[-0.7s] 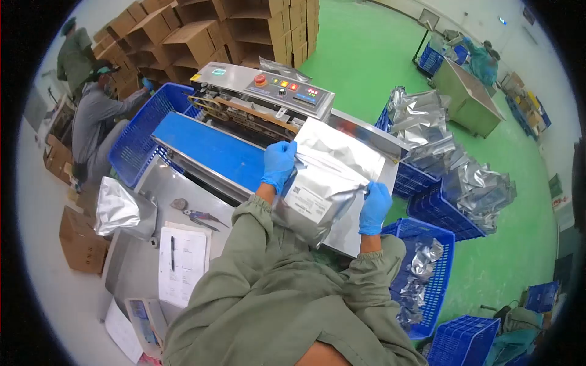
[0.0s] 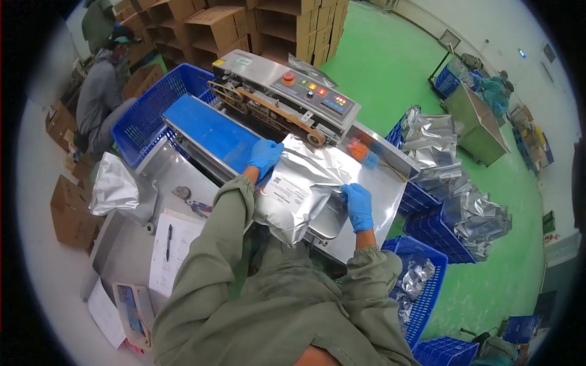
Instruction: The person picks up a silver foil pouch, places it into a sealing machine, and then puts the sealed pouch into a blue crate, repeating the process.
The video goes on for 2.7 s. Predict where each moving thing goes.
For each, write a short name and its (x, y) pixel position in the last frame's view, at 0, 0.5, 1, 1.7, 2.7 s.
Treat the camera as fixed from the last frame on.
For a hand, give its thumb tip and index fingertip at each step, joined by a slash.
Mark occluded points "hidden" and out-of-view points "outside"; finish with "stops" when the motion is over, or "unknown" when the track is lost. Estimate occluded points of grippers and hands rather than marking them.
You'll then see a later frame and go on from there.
silver foil pouch: (300, 188) (268, 153) (250, 146) (250, 146) hidden
silver foil pouch: hidden hidden (372, 331) (419, 314) (342, 178)
left hand: (282, 145)/(275, 153) (296, 156)/(297, 151) (352, 223)/(349, 221) (360, 247)/(364, 243) (295, 164)/(297, 164)
right hand: (346, 186)/(344, 194) (299, 171)/(300, 173) (383, 331)/(381, 334) (412, 327)/(413, 327) (376, 205)/(381, 200)

